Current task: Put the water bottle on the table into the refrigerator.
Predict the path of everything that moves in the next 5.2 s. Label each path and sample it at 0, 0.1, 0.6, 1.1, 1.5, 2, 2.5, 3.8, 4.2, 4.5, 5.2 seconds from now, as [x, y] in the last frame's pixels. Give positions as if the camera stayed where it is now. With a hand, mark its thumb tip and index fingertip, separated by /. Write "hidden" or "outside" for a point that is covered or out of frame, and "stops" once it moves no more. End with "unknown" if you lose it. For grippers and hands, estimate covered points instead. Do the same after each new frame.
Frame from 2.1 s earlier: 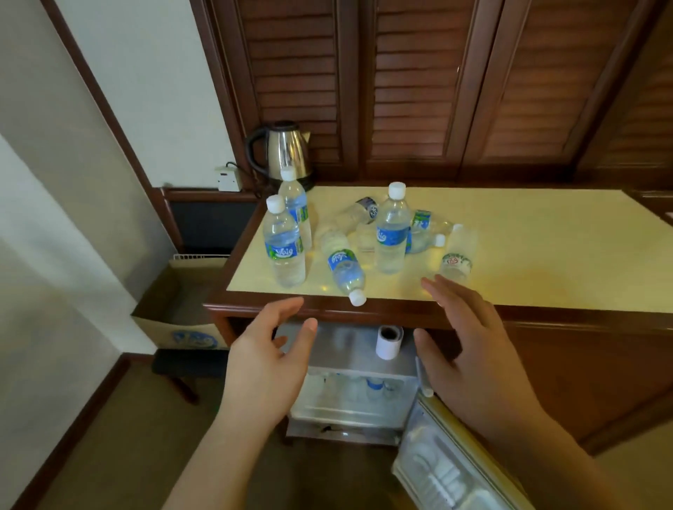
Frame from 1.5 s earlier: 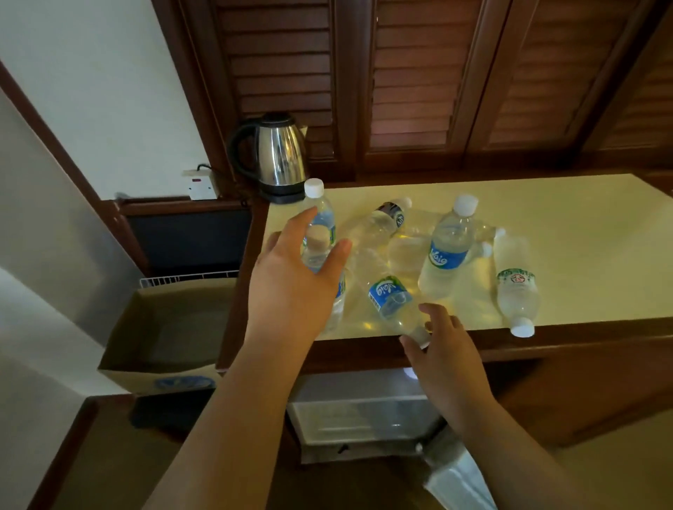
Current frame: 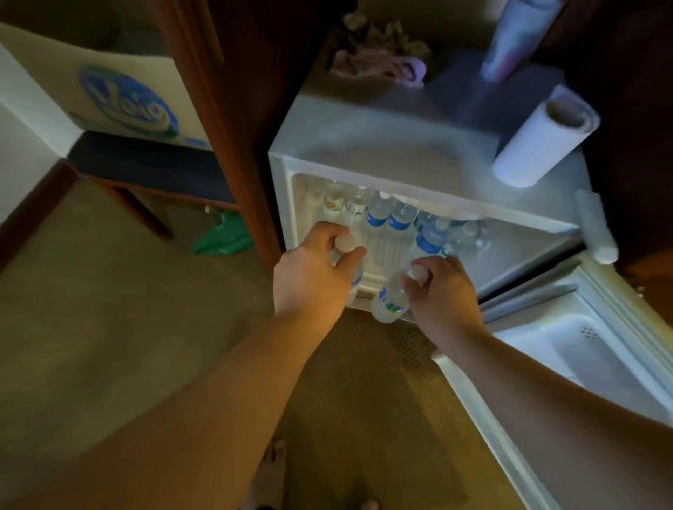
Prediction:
water bottle with blue-green label: [350, 271] [354, 276] [356, 269] [367, 242] [378, 234] stops
water bottle with blue-green label: [394, 297] [392, 284] [395, 243] [401, 239] stops
left hand: [361, 246]/[344, 233] [360, 254]/[345, 243] [361, 254]/[355, 246] [373, 230]/[364, 221] [384, 223]/[378, 214] [392, 223]/[386, 209] [372, 237]/[370, 221] unknown
right hand: [407, 273]/[412, 266] [402, 266]/[409, 256] [401, 232]/[405, 228] [406, 226]/[412, 221] [404, 231]/[423, 219] [402, 274]/[414, 256] [393, 274]/[408, 248] unknown

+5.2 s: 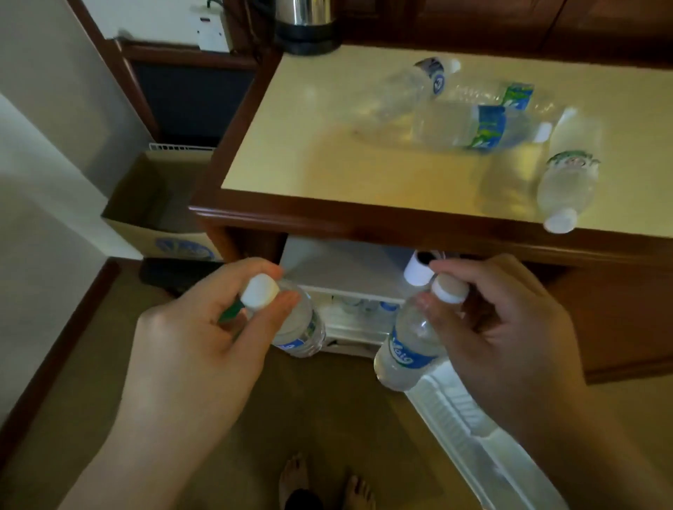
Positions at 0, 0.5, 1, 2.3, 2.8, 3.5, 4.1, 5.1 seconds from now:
water bottle with blue-green label: [291, 321] [293, 365] [293, 378] [316, 319] [320, 305] [320, 301] stops
water bottle with blue label: [413, 342] [345, 352] [328, 312] [334, 297] stops
left hand: [292, 307]/[289, 278] [301, 356]/[297, 348] [302, 374]/[300, 366] [321, 313]/[317, 308] [326, 297]/[323, 289] unknown
right hand: [426, 304]/[431, 274] [340, 341]/[343, 330] [328, 308]/[327, 301] [338, 377]/[344, 352] [350, 389]/[363, 362] [358, 382]/[369, 355] [362, 383]/[375, 347] [540, 199]/[602, 156]

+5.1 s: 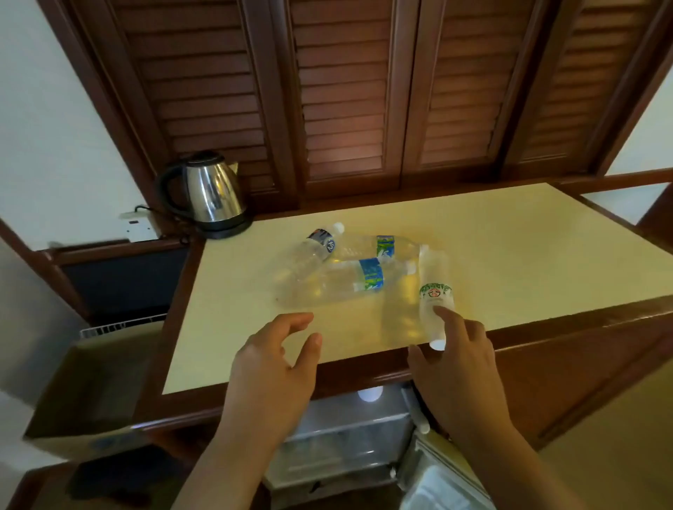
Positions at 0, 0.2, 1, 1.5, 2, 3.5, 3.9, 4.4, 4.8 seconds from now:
water bottle with white-green label: [435, 294] [435, 294] [504, 362] outside outside outside outside outside outside
water bottle with blue-green label: [355, 278] [355, 278] [402, 302] outside outside outside outside outside outside
left hand: [318, 334]/[314, 311] [365, 284]/[360, 265] [418, 327]/[398, 292] outside/[399, 505] outside outside outside outside outside
right hand: [409, 347]/[435, 306] [412, 336]/[437, 312] [554, 379]/[568, 364] outside outside outside outside outside unknown

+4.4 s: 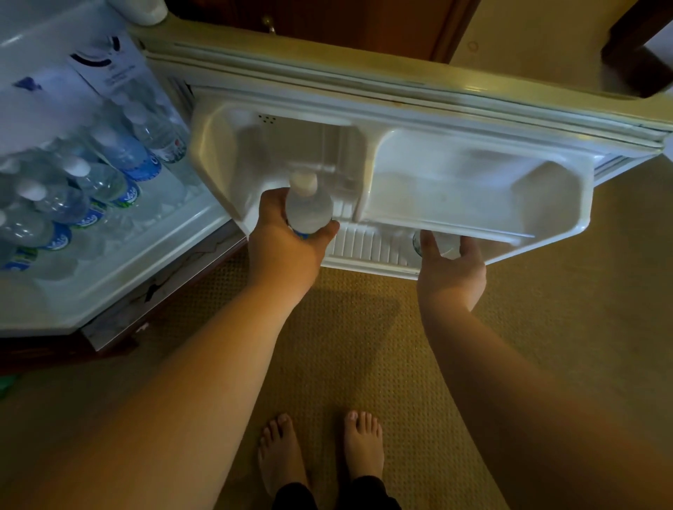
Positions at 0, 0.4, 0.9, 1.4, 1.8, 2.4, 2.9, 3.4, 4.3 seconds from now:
water bottle with blue-green label: [308, 210] [330, 214] [370, 244] [388, 250] stops
left hand: [335, 223]/[299, 193] [355, 229]/[324, 197] [386, 256]/[366, 229] [383, 285]/[350, 241] unknown

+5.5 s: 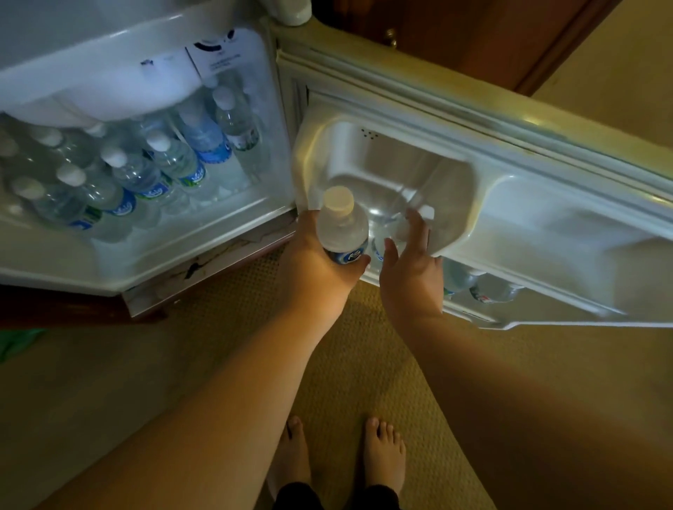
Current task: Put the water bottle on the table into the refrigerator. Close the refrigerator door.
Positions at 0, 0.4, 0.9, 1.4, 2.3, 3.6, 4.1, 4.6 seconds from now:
water bottle with dark navy label: [343, 231] [359, 223] [360, 231] [350, 242] [350, 242] hidden hidden hidden
mini refrigerator door: [494, 195] [494, 195] [494, 195] [494, 195] [499, 250] [227, 335] [144, 235] [114, 179]
left hand: [371, 258]/[331, 216] [378, 240]/[351, 208] [372, 251]/[350, 220] [365, 276]/[343, 247] outside outside outside outside
right hand: [391, 240]/[411, 207] [390, 261]/[426, 232] [373, 340]/[380, 302] [399, 337]/[398, 287] [449, 112]/[449, 84] [70, 423]/[55, 245] outside outside

